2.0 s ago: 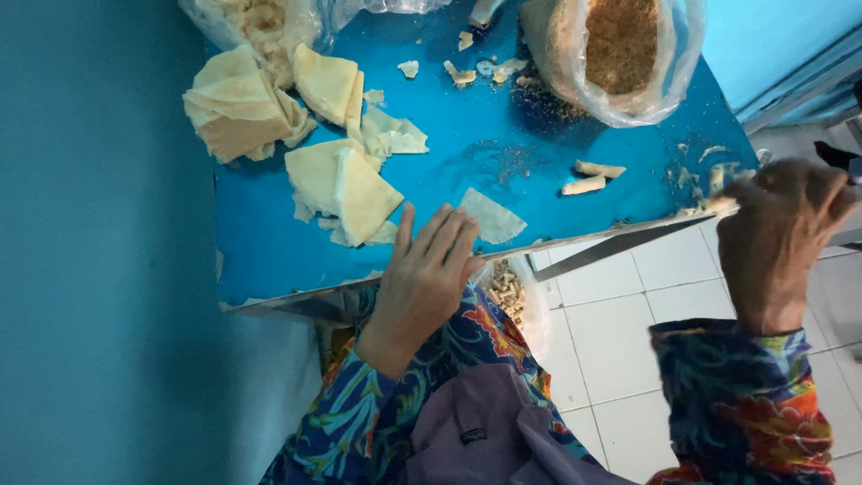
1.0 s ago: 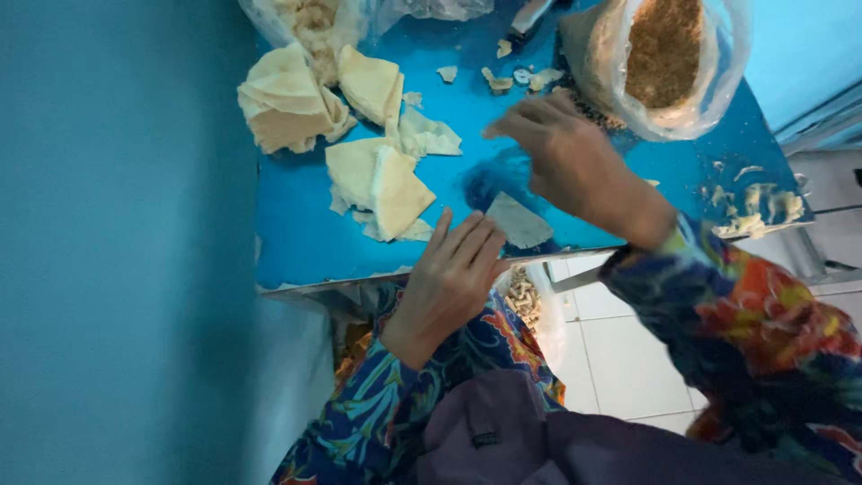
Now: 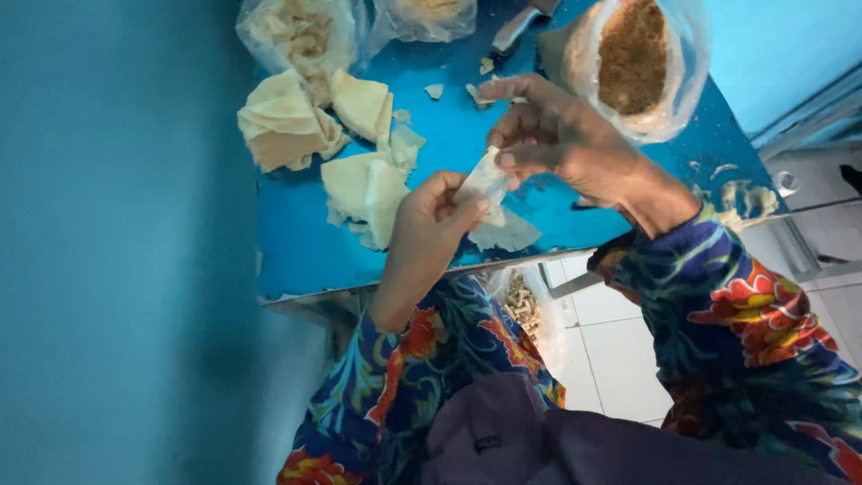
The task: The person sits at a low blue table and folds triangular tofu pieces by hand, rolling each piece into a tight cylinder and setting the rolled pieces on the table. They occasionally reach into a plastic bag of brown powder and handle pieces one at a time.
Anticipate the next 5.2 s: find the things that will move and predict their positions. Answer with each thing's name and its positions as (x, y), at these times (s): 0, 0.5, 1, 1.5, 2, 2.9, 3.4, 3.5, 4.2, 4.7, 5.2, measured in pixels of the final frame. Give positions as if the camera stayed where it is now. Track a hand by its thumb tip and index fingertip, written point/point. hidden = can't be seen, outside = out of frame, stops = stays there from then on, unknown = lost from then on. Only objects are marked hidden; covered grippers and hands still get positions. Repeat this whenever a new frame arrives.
torn scrap of tofu sheet: (485, 185) (502, 223) (479, 230) (424, 193) (443, 207) (503, 226) hidden hidden hidden hidden hidden
left hand: (481, 197)/(481, 188) (487, 219)/(484, 204) (482, 216)/(484, 208) (426, 187)/(417, 171) (451, 200)/(411, 158) (499, 230)/(487, 211) (486, 251)/(482, 242) (485, 250)/(482, 237) (477, 239)/(466, 232) stops
right hand: (503, 161)/(483, 95) (537, 212)/(525, 166) (513, 176)/(519, 121) (431, 140)/(408, 70) (449, 190)/(428, 116) (524, 230)/(520, 173) (534, 225)/(532, 171) (575, 190)/(581, 149) (607, 93)/(635, 27) (489, 224)/(485, 183) (539, 233)/(533, 171)

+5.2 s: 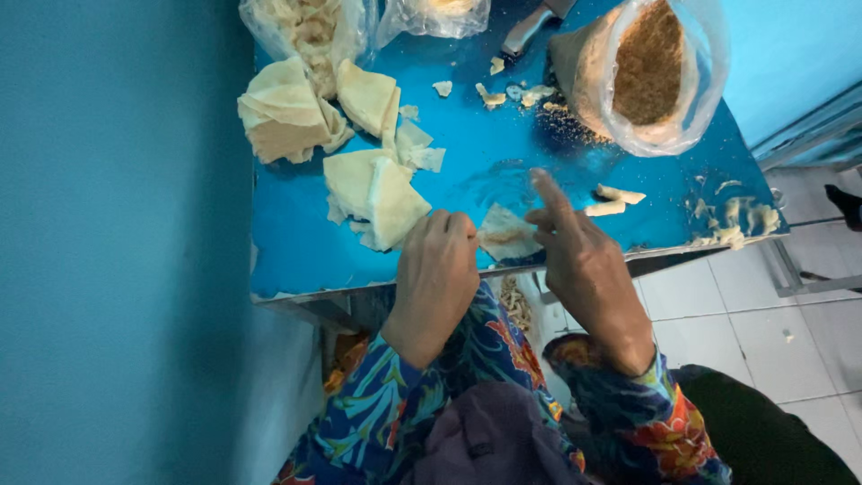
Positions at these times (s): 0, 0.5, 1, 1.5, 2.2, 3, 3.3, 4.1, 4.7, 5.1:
thin triangular tofu sheet: (508, 234) (509, 234) (506, 228) (512, 227) (502, 222) (499, 214) (563, 200) (609, 212) stops
left hand: (477, 237)/(466, 239) (480, 245)/(483, 231) (485, 255)/(496, 240) (493, 244)/(495, 231) (486, 228)/(485, 218) (499, 241)/(483, 192) (405, 227)/(399, 193) (373, 210)/(375, 186) (399, 200)/(399, 195) (406, 205)/(401, 193)
right hand: (541, 239)/(539, 176) (545, 239)/(538, 175) (525, 251)/(511, 185) (509, 234)/(495, 173) (512, 235)/(507, 170) (536, 250)/(508, 189) (559, 212)/(572, 157) (392, 208)/(409, 149) (426, 202)/(430, 158) (426, 201)/(438, 151)

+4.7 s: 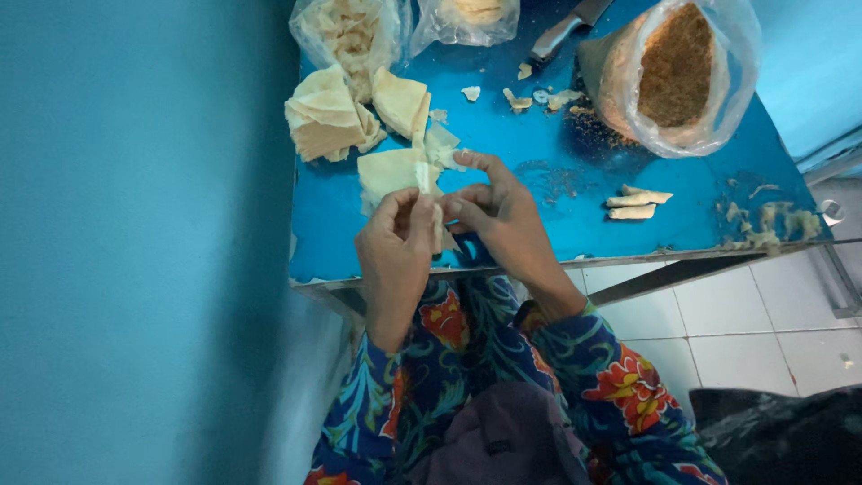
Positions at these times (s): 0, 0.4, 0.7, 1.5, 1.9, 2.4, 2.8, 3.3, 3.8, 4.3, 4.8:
small stack of triangular tofu sheets: (430, 205) (437, 202) (436, 204) (430, 210) (416, 195) (406, 207) stops
thin triangular tofu sheet: hidden hidden hidden (465, 206) (524, 207) (528, 234) stops
left hand: (426, 199)/(427, 195) (433, 204)/(429, 193) (442, 204)/(434, 196) (425, 202)/(417, 195) (439, 214)/(430, 185) (502, 270)/(504, 251) (501, 273)/(508, 251) (501, 276)/(511, 252) (501, 261)/(504, 245) (490, 238)/(492, 225) (495, 245)/(502, 236)
right hand: (453, 201)/(458, 160) (453, 201)/(465, 153) (462, 203)/(469, 156) (479, 194)/(490, 155) (542, 209)/(548, 150) (776, 251)/(746, 218) (770, 243)/(745, 244) (546, 223)/(515, 191) (587, 236)/(573, 223) (632, 86)/(656, 58) (646, 102)/(675, 21)

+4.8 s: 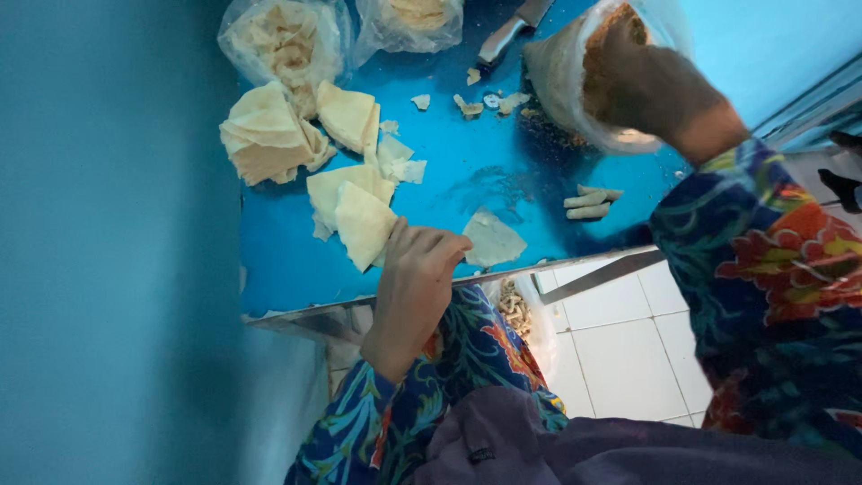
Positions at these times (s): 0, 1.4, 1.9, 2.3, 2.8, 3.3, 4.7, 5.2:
thin triangular tofu sheet: (492, 240) (492, 238) (488, 233) (485, 236) (488, 232) (485, 225) (492, 223) (523, 220)
left hand: (460, 252)/(467, 243) (469, 253)/(469, 241) (470, 258)/(478, 246) (475, 235)/(477, 235) (469, 236)/(476, 234) (468, 246)/(474, 233) (358, 226)/(355, 209) (359, 227)/(347, 212)
right hand: (594, 100)/(613, 20) (528, 245)/(515, 190) (515, 264)/(498, 198) (490, 242)/(475, 177) (504, 234)/(496, 185) (506, 234)/(494, 192) (514, 220)/(518, 161) (530, 227)/(535, 165)

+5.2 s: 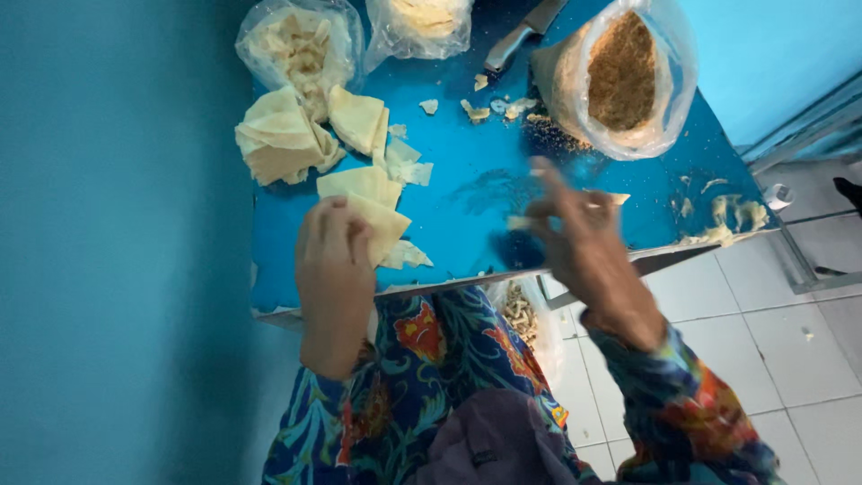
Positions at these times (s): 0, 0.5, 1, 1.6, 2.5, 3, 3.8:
small stack of triangular tofu sheets: (379, 226) (378, 227) (424, 211) (436, 221) (426, 232) (363, 238) (365, 243)
thin triangular tofu sheet: (527, 222) (568, 225) (587, 225) stops
thin triangular tofu sheet: hidden hidden hidden hidden (448, 234) (563, 180) (420, 181)
left hand: (366, 228)/(356, 213) (362, 218)/(357, 205) (422, 234)/(386, 193) (433, 230)/(414, 205) (431, 235)/(423, 226) (342, 227)/(328, 210) (474, 281)/(477, 261)
right hand: (535, 230)/(540, 169) (553, 227)/(573, 169) (438, 232)/(461, 167) (448, 233)/(465, 184) (455, 233)/(467, 185) (563, 174)/(599, 128) (519, 236)/(480, 211)

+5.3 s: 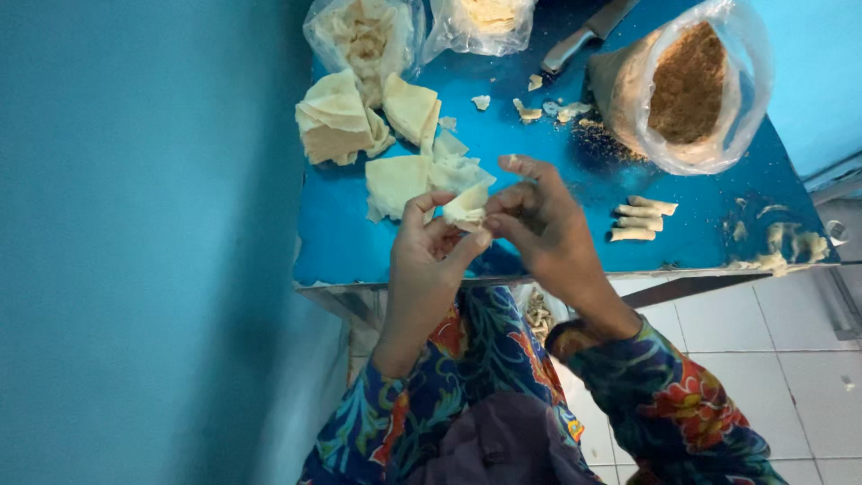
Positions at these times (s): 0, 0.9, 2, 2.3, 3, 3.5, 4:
small stack of triangular tofu sheets: (466, 210) (484, 222) (480, 233) (470, 232) (404, 228) stops
thin triangular tofu sheet: hidden hidden (518, 231) (526, 223) (535, 240) stops
left hand: (478, 232)/(456, 199) (484, 231)/(478, 214) (487, 227)/(466, 202) (461, 222)/(446, 201) (507, 262)/(509, 248) (519, 278)/(514, 253) (517, 283)/(524, 258)
right hand: (490, 222)/(502, 163) (511, 231)/(528, 173) (540, 211)/(542, 173) (538, 220)/(553, 175) (585, 216)/(570, 165) (563, 226)/(538, 200) (549, 205)/(552, 156)

